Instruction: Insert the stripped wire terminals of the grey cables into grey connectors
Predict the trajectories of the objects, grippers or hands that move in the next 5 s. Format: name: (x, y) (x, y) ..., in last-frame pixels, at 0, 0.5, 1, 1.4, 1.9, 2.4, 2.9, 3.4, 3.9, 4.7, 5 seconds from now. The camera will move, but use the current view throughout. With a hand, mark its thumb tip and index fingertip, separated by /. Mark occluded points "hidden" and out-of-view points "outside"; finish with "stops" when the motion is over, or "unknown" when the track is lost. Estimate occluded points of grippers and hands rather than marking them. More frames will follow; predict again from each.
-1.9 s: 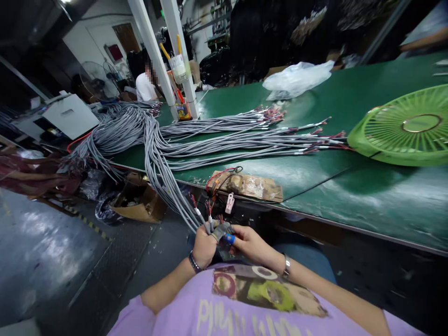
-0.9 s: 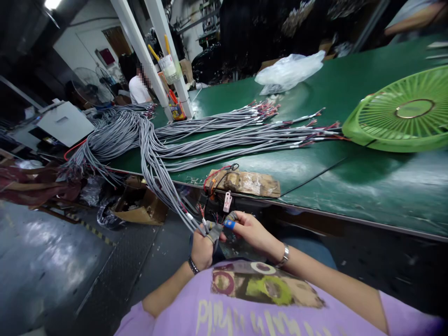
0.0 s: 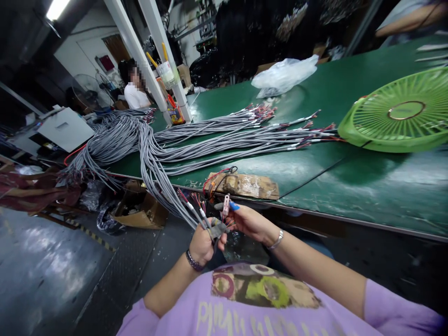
right hand: (229, 204)/(225, 213) (230, 194)/(224, 204) (232, 196)/(223, 205) (230, 200)/(224, 206) (229, 197)/(226, 204) (232, 196)/(223, 203) (229, 201)/(226, 206) (230, 197)/(223, 203) stops

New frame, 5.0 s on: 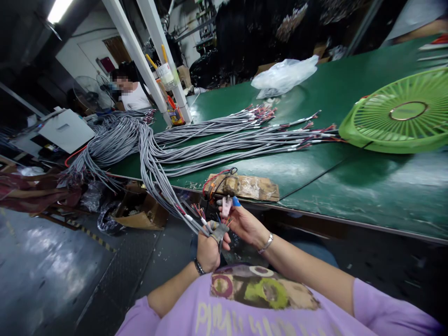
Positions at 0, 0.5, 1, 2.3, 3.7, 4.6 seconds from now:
right hand: (232, 197)/(224, 204) (235, 207)/(227, 216) (232, 198)/(225, 208) (237, 222)/(229, 227) (234, 200)/(228, 211) (230, 198)/(225, 205)

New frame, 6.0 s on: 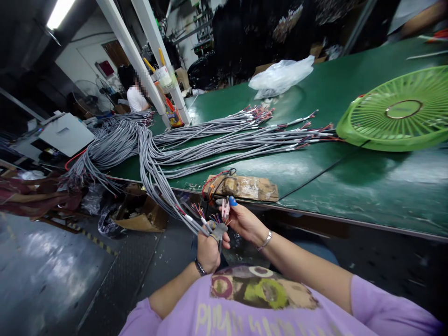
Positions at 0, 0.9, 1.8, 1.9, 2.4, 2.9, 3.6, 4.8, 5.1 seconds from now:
left hand: (224, 225)/(223, 230) (226, 234)/(224, 241) (224, 228)/(224, 236) (225, 228)/(224, 237) (219, 226)/(220, 233) (223, 224)/(223, 232) (223, 228)/(221, 235) (220, 230)/(220, 238) (228, 236)/(226, 243)
right hand: (228, 198)/(222, 204) (224, 230)/(228, 235) (224, 224)/(226, 229) (223, 223)/(227, 229) (231, 211)/(230, 220) (227, 201)/(225, 210) (229, 199)/(223, 208) (225, 233)/(225, 233) (222, 231)/(225, 235)

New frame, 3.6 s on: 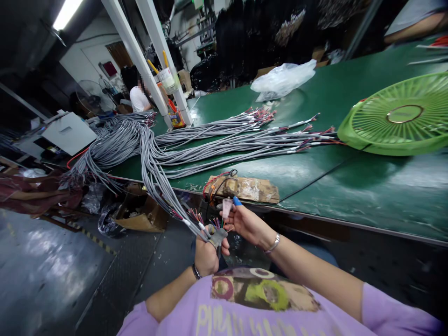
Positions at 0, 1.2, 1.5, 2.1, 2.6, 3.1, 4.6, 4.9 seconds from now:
left hand: (224, 229)/(222, 236) (221, 231)/(221, 239) (229, 237)/(227, 244) (225, 232)/(225, 241) (220, 229)/(220, 235) (225, 223)/(225, 229) (225, 223)/(224, 230) (224, 225)/(224, 232)
right hand: (230, 200)/(224, 209) (225, 234)/(226, 234) (223, 232)/(226, 236) (222, 228)/(226, 234) (225, 225)/(228, 229) (230, 200)/(223, 208) unknown

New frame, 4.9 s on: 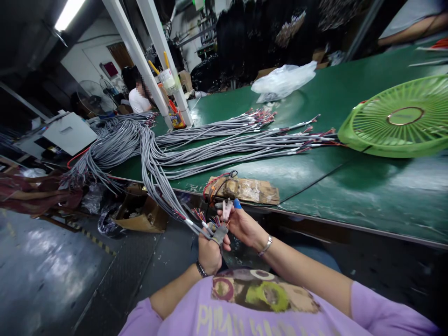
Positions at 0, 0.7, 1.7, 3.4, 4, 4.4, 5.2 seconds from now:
bunch of grey cables: (167, 197) (167, 198) (166, 200) hidden (166, 212) (170, 205) (170, 199)
right hand: (233, 200)/(222, 208) (228, 203)/(224, 207) (244, 209)/(238, 213) (238, 260)/(242, 266) (225, 260)/(233, 264) (227, 234)/(228, 236) (223, 235)/(227, 234)

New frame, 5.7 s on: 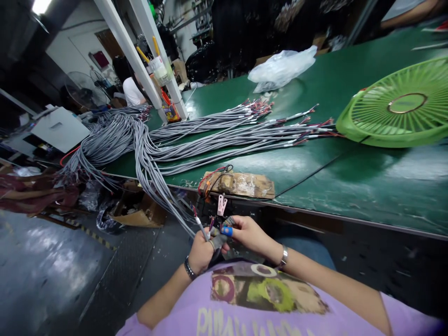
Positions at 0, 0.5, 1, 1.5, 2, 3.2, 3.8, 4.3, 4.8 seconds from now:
left hand: (228, 233)/(225, 239) (220, 227)/(220, 235) (223, 232)/(220, 238) (220, 231)/(217, 236) (215, 230)/(214, 236) (221, 224)/(219, 231) stops
right hand: (222, 228)/(227, 234) (223, 229)/(229, 232) (219, 230)/(219, 231) (215, 226)/(220, 231) (219, 229)/(219, 229) (223, 197)/(217, 204) (226, 200)/(222, 209) (224, 196)/(218, 203) (223, 201)/(221, 208)

